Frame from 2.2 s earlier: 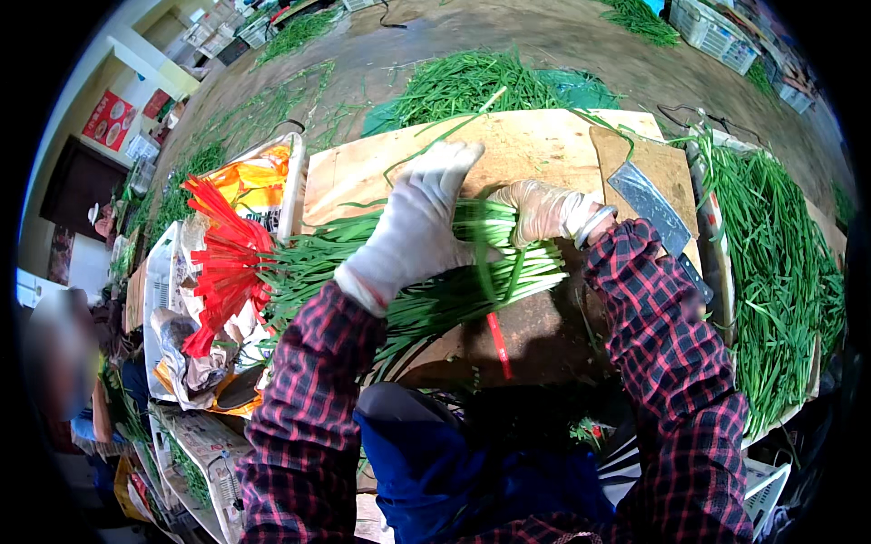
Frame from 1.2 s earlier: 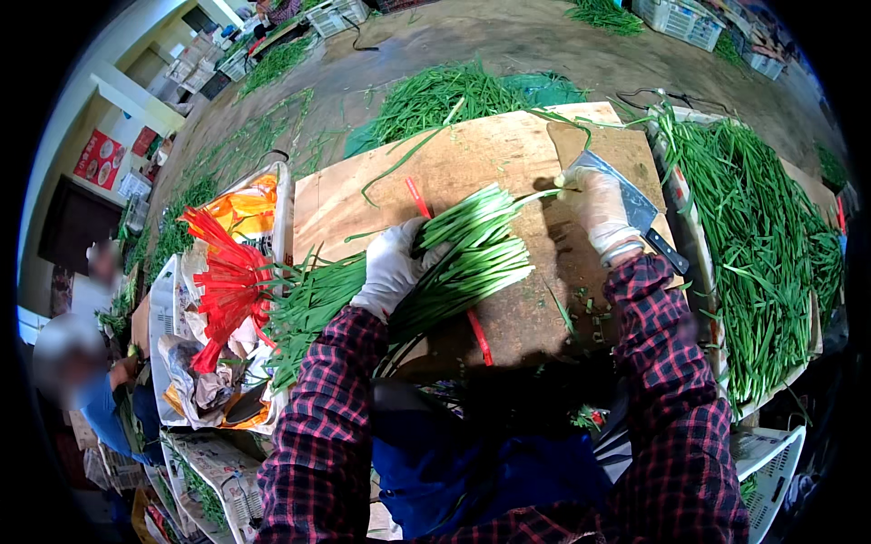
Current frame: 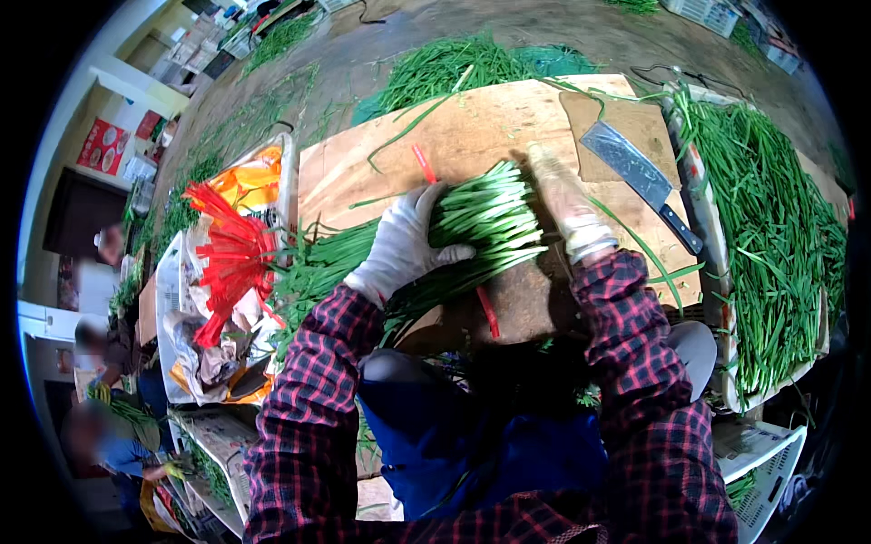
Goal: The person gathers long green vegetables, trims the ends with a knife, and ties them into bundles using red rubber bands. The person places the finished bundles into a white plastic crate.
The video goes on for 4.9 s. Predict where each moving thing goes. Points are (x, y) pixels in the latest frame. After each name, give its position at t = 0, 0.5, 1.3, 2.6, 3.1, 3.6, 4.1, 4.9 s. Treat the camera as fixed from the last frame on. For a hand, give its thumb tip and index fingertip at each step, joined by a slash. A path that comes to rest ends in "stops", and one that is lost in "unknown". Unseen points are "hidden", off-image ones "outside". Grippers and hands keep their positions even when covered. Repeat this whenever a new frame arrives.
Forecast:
bundle of green chives: (408, 256) (388, 261) (378, 253) (448, 275) (448, 272) (440, 279) (439, 279) (433, 266)
red tie band: (486, 306) (413, 171) (458, 211) (504, 263) (521, 256) (525, 260) (512, 252) (504, 231)
left hand: (465, 256)/(437, 185) (462, 288)/(432, 207) (462, 240)/(432, 187) (512, 303)/(502, 245) (519, 281)/(516, 247) (521, 244)/(513, 238) (512, 254)/(507, 249) (525, 263)/(519, 259)
right hand: (521, 162)/(524, 152) (481, 285)/(480, 278) (421, 163)/(437, 161) (519, 309)/(528, 282) (518, 266)/(530, 259) (527, 255)/(536, 253) (508, 238)/(518, 233) (503, 227)/(505, 229)

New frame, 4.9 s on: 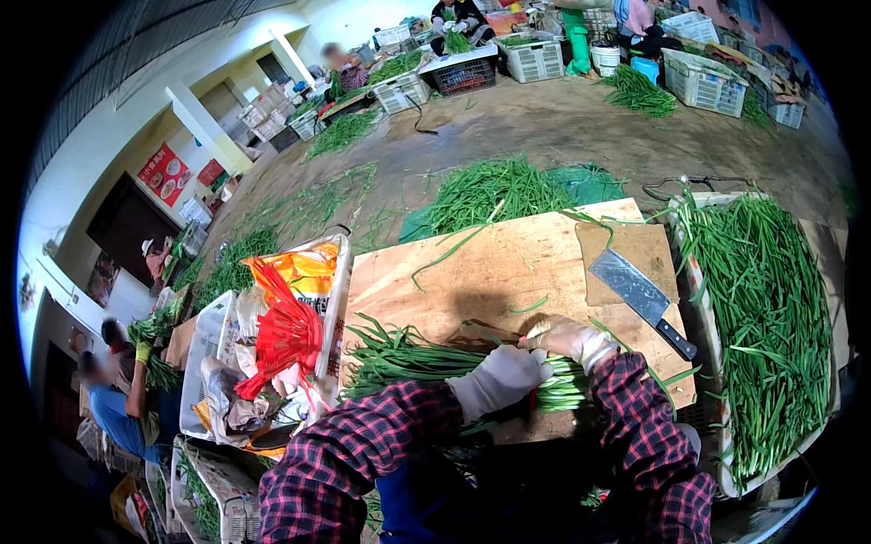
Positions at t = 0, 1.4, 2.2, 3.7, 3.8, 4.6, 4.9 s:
bundle of green chives: (463, 370) (512, 347) (500, 330) (500, 346) (499, 346) (489, 356) (486, 358)
red tie band: (527, 347) (568, 327) (575, 320) hidden hidden (554, 384) (549, 387)
black-handled cleaver: (638, 296) (640, 290) (653, 282) (620, 277) (626, 280) (632, 294) (632, 294)
left hand: (540, 375)/(536, 371) (567, 350)/(563, 300) (569, 360)/(576, 291) (563, 383)/(601, 346) (564, 386)/(599, 346) (538, 388)/(561, 378) (533, 391)/(554, 380)
right hand: (526, 343)/(528, 345) (665, 313)/(663, 310) (663, 326)/(667, 319) (644, 288)/(656, 273) (637, 305)/(643, 292) (574, 454)/(585, 442) (567, 474)/(572, 472)

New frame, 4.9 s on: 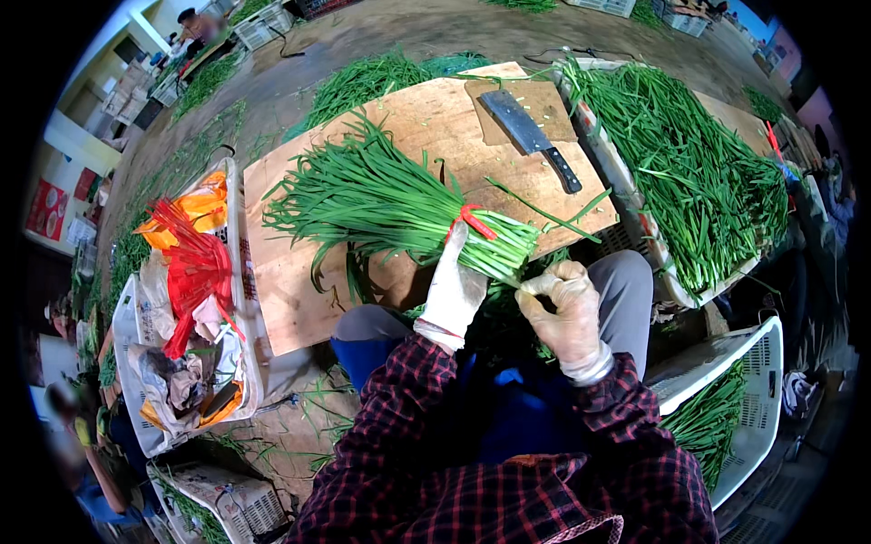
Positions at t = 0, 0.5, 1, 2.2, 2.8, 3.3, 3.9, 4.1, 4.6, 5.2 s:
bundle of green chives: (401, 207) (409, 206) (413, 211) (464, 217) (472, 222) (477, 195) (463, 237) (450, 228) (691, 312) (684, 463)
red tie band: (472, 220) (467, 216) (477, 242) (521, 300) (530, 311) (486, 253) (462, 294) (439, 293) (682, 353) (652, 478)
left hand: (459, 225)/(475, 215) (449, 221)/(471, 212) (469, 242)/(485, 230) (502, 276)/(499, 257) (515, 297)/(513, 278) (455, 232)/(467, 225) (444, 277)/(468, 272) (422, 251)/(444, 251) (348, 118)/(347, 114) (386, 187)/(401, 193)
right hand: (524, 296)/(529, 291) (508, 282)/(527, 274) (521, 252)/(528, 245) (508, 248)/(506, 229) (497, 210)/(493, 163) (529, 125)/(543, 110) (458, 315)/(480, 300) (438, 316)/(461, 293) (693, 369)/(665, 352) (656, 470)/(660, 476)

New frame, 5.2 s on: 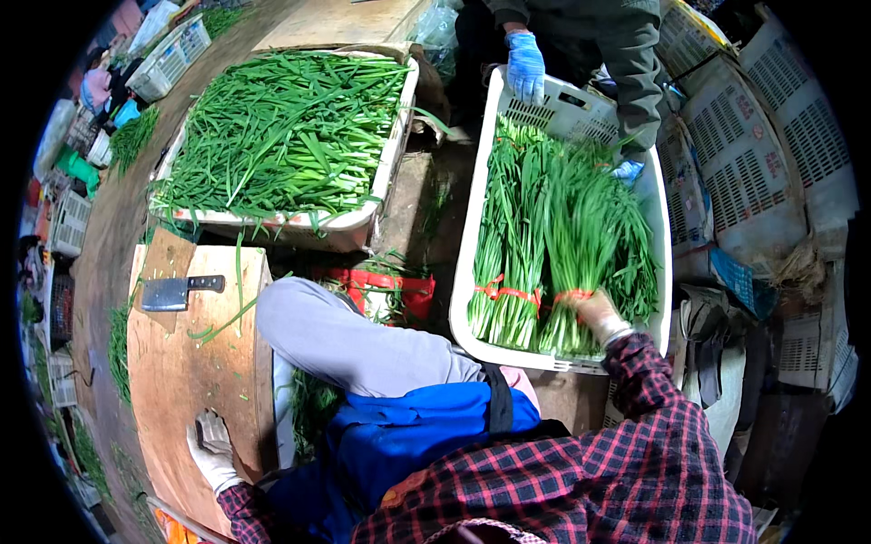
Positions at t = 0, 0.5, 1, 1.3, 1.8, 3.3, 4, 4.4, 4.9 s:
bundle of green chives: (580, 252) (575, 252) (632, 130) (592, 225) (628, 138) (558, 255) (549, 243) (529, 246) (518, 235)
red tie band: (573, 295) (566, 299) (629, 171) (588, 253) (621, 175) (545, 306) (571, 273) (564, 275) (554, 277)
left hand: (187, 426)/(197, 413) (190, 433)/(196, 421) (193, 438)/(199, 425) (195, 441)/(202, 430) (196, 437)/(204, 424) (197, 444)/(203, 435) (510, 294)/(518, 250) (510, 314)/(506, 256) (518, 303)/(510, 258)
right hand: (564, 291)/(579, 283) (557, 285)/(571, 279) (632, 171)/(631, 165) (593, 242)/(583, 245) (634, 173)/(615, 180) (538, 304)/(568, 290) (531, 271)/(559, 224) (512, 286)/(536, 246) (512, 285)/(534, 245)

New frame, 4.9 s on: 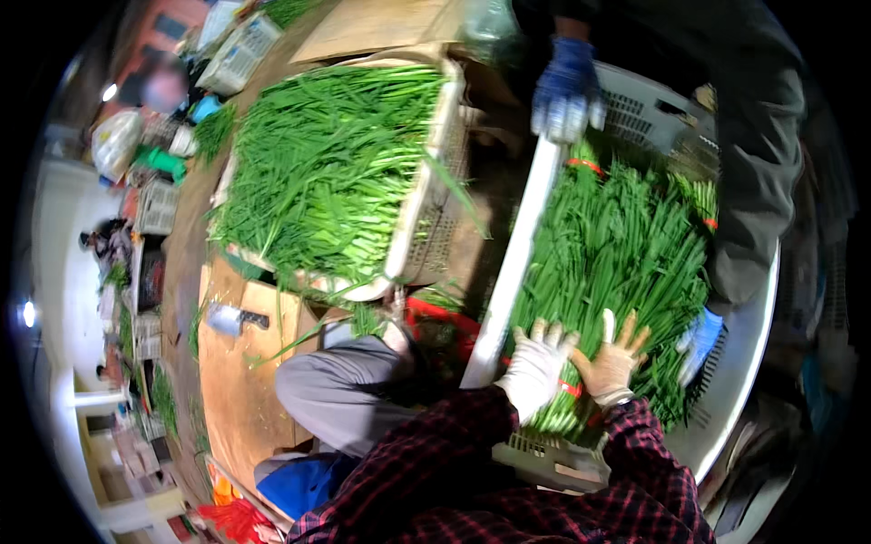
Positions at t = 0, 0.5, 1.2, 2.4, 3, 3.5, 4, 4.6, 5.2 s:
left hand: (566, 385)/(573, 331) (498, 387)/(490, 327) (294, 270)/(303, 254) (285, 273)/(304, 255) (302, 260)/(320, 240) (305, 253)/(324, 233) (310, 250)/(330, 231) (318, 236)/(337, 220) (345, 180)/(350, 164)
right hand: (572, 355)/(611, 312) (602, 361)/(626, 312) (364, 82)/(364, 66) (266, 140)/(269, 117) (424, 121)/(424, 62) (424, 119)/(430, 62) (424, 114)/(435, 83) (418, 120)/(414, 88) (415, 121)/(412, 109)

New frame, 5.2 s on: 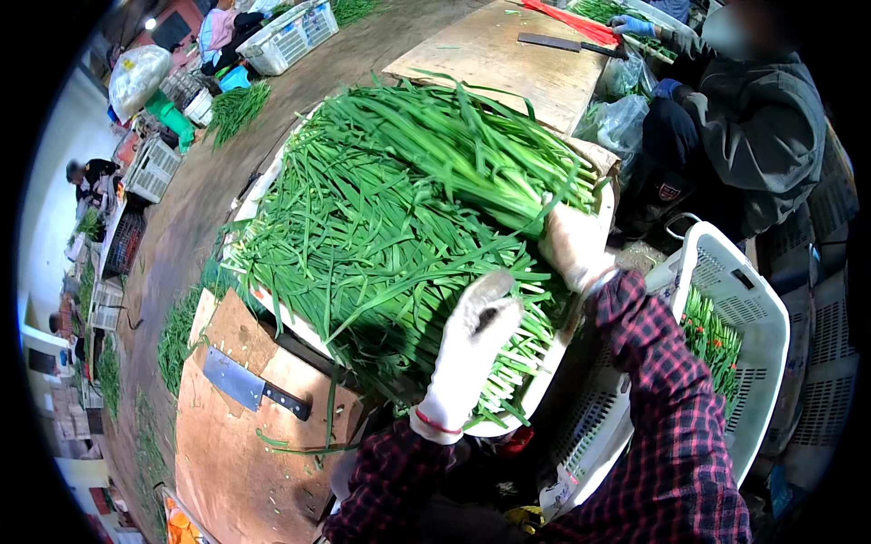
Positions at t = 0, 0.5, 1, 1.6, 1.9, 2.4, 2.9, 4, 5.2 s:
loose bunch of green chives: (470, 156) (466, 188) (462, 198) (483, 205) (457, 233) (384, 334) (404, 345) (378, 379) (219, 500)
left hand: (518, 309)/(503, 274) (504, 239)/(500, 248) (507, 248)/(497, 242) (471, 284)/(458, 298) (483, 301)/(506, 292) (457, 422)/(462, 398) (426, 397)/(442, 377) (414, 417)/(441, 398) outside
right hand: (549, 228)/(549, 211) (529, 287)/(547, 240) (528, 183)/(543, 194) (529, 204)/(563, 166) (525, 264)/(547, 212) (473, 392)/(494, 330) (515, 294)/(552, 239) (437, 452)/(470, 389) outside/(272, 513)

